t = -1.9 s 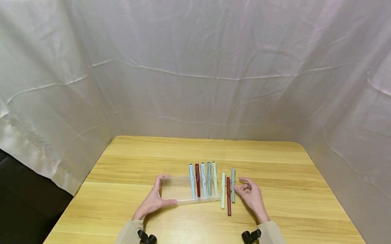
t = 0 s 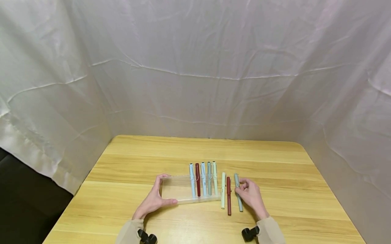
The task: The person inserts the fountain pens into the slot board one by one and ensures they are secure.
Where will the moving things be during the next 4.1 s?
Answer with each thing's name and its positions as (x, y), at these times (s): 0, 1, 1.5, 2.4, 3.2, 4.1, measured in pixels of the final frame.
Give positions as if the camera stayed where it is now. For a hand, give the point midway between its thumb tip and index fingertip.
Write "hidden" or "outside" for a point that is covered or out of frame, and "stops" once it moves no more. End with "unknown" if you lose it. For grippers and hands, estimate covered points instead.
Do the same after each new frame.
gray-green fountain pen: (238, 192) (242, 191) (242, 190) (242, 188) (235, 181) hidden
right hand: (238, 185) (241, 182) (242, 180) (240, 178) (235, 173) unknown

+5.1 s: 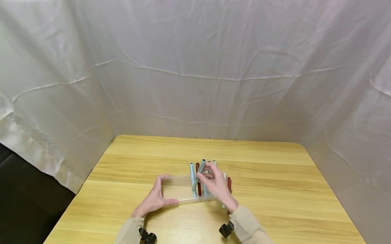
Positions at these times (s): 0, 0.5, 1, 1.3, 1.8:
gray-green fountain pen: (199, 175) (194, 179) (191, 181) (191, 182) hidden
right hand: (200, 171) (195, 174) (192, 176) (191, 177) unknown

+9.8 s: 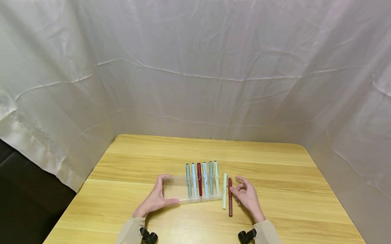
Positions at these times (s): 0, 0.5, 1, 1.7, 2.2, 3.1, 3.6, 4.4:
dark red fountain pen: (230, 197) (233, 198) (233, 198) (235, 198) (236, 196) (236, 194) (235, 190) hidden

